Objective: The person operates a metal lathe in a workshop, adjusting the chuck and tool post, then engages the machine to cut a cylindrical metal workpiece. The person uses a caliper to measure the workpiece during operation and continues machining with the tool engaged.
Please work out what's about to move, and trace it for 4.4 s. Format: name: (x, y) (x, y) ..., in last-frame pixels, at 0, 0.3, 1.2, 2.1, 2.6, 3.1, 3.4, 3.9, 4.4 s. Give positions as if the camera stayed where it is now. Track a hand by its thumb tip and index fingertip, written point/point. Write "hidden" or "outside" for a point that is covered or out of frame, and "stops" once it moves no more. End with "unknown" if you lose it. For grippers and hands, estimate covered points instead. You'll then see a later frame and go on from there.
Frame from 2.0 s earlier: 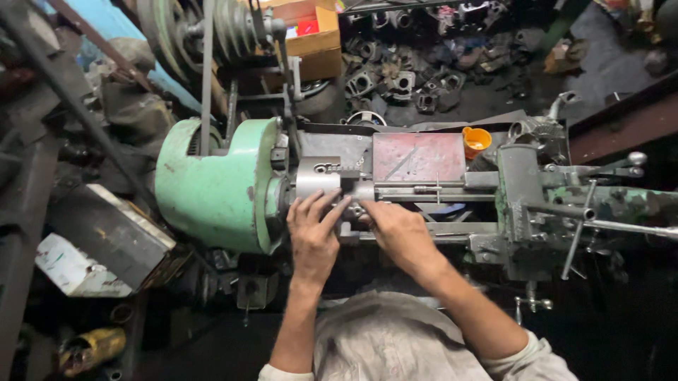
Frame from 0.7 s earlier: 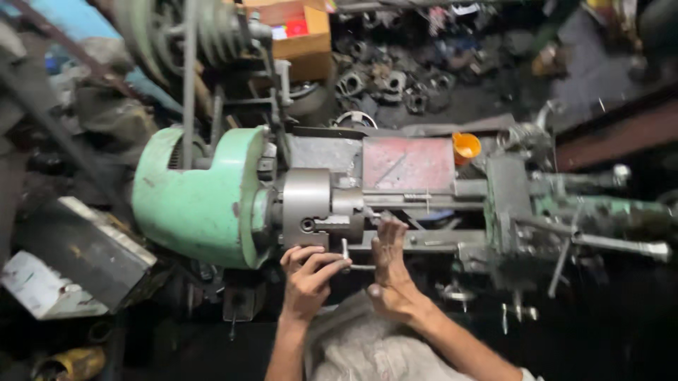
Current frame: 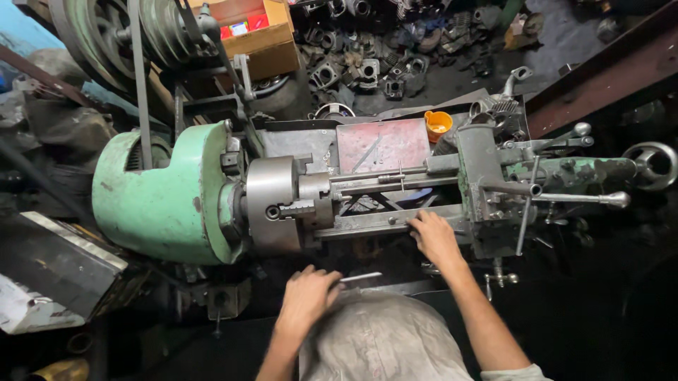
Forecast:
T-shaped chuck key: (352, 278) (330, 299) hidden hidden hidden hidden hidden hidden (309, 296)
T-handle tap wrench: (390, 179) (390, 179) (380, 261) (368, 275) (335, 270) (328, 267) (330, 266) (343, 269) (376, 285)
thin steel reamer: hidden hidden hidden hidden hidden (352, 265) (351, 266) (389, 264) (423, 254)
left hand: (339, 288)/(334, 281) (321, 301)/(315, 286) (359, 250)/(372, 239) (369, 274)/(364, 268) (312, 254)/(326, 260) (300, 253)/(314, 256) (305, 254)/(315, 257) (323, 253)/(335, 259) (370, 254)/(379, 267)
right hand: (413, 234)/(411, 222) (420, 207)/(410, 196) (367, 271)/(369, 254) (371, 257)/(368, 287) (363, 272)/(353, 263) (364, 274)/(358, 259) (365, 277)/(358, 259) (414, 294)/(376, 231) (423, 264)/(411, 271)

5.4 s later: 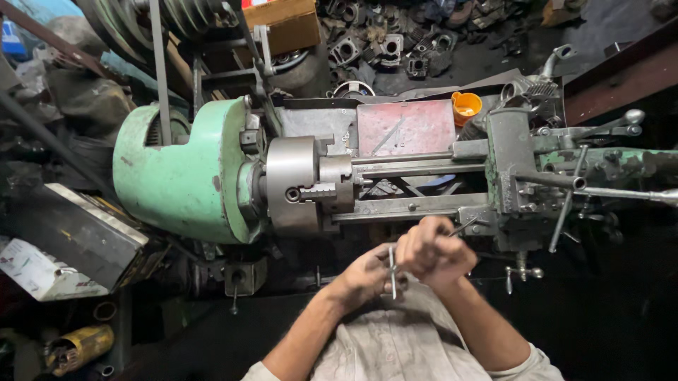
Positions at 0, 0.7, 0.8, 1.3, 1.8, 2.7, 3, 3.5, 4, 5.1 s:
T-handle tap wrench: (393, 271) (381, 243) (379, 240) (379, 240) (394, 233) (445, 178) (444, 180) (443, 179) (442, 179) (438, 181)
thin steel reamer: (460, 228) (406, 237) (405, 235) (424, 232) (420, 194) (400, 179) (398, 181) (398, 180) (396, 181) (392, 184)
left hand: (387, 275)/(399, 248) (397, 253)/(372, 243) (396, 248)/(369, 238) (380, 242)/(353, 223) (394, 255)/(393, 237) (277, 265)/(272, 261) (265, 270)/(261, 266) (261, 271)/(258, 267) (258, 273)/(256, 268) (263, 267)/(261, 261)
right hand: (443, 240)/(440, 251) (432, 209)/(427, 214) (425, 211)/(420, 183) (411, 238)/(398, 222) (382, 269)/(400, 203) (429, 181)/(429, 176) (426, 183)/(427, 177) (426, 183)/(427, 177) (424, 182)/(426, 176) (421, 184)/(421, 179)

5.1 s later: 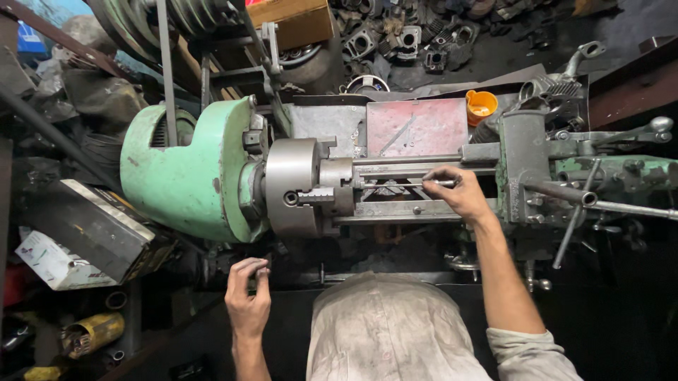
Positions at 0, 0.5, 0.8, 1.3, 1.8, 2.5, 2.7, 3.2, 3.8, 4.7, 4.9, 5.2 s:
lathe switch lever: (236, 296) (236, 296) (246, 273) (247, 267) (249, 269) (246, 267) (247, 267) (245, 271) (245, 274) (242, 270) stops
left hand: (263, 268)/(261, 262) (243, 271)/(219, 270) (266, 272)/(234, 258) (269, 270)/(238, 254) (269, 259)/(233, 258) (272, 265)/(234, 258) (274, 265)/(234, 260) (277, 264)/(238, 265) (271, 265)/(237, 265) (274, 262)/(237, 262) stops
right hand: (426, 186)/(426, 181) (427, 181)/(428, 177) (428, 175)/(428, 175) (425, 184)/(425, 178) (427, 181)/(430, 180) (433, 182)/(434, 181) (431, 179)/(432, 180) (466, 180)/(450, 175) (464, 176)/(447, 178) (469, 168)/(454, 178) stops

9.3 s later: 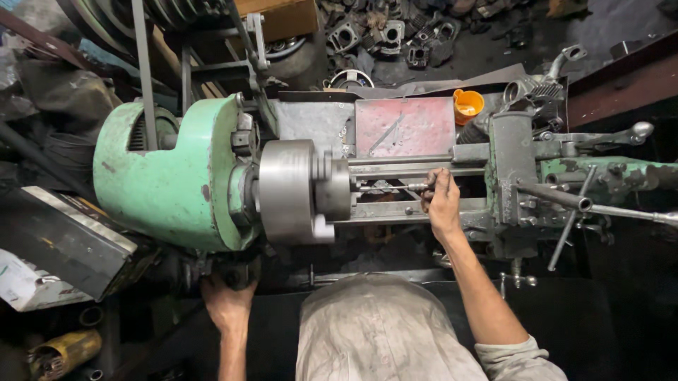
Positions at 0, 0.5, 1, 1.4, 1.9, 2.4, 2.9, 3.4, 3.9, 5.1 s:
T-handle tap wrench: (425, 187) (425, 188) (426, 188) (426, 189) (428, 190) (455, 195) (457, 231) (430, 215) (427, 210) (427, 210)
thin steel reamer: (385, 188) (387, 189) (387, 187) (386, 189) (385, 189) (412, 189) (436, 211) (426, 183) stops
small engine valve: (409, 211) (409, 211) (409, 211) (409, 211) (409, 211) (409, 211) (409, 211) (409, 211) (404, 210) (365, 189)
right hand: (445, 172)/(428, 184) (448, 174)/(432, 185) (449, 175)/(434, 185) (450, 177)/(433, 185) (449, 179)/(433, 186) (473, 186)/(459, 191) (455, 228)/(456, 217) (426, 227)/(431, 199) (404, 210)/(403, 203) (373, 191)/(373, 185)

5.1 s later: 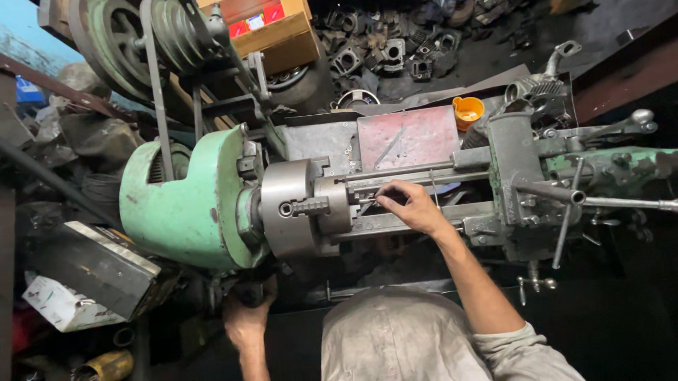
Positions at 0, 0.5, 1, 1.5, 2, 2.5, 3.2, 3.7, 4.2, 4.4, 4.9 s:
small engine valve: (372, 200) (372, 201) (374, 200) (386, 196) (391, 197) (387, 203) (391, 199) (375, 204) (382, 200) (381, 202) (420, 221)
right hand: (380, 201)/(380, 196) (380, 206)/(382, 196) (384, 203)/(382, 184) (402, 200)/(399, 196) (404, 189)/(402, 192) (399, 195)/(399, 197) (402, 188)/(397, 195) (390, 193)/(385, 198) (388, 201)/(393, 202) (392, 202)/(394, 200) (428, 224)/(425, 218)

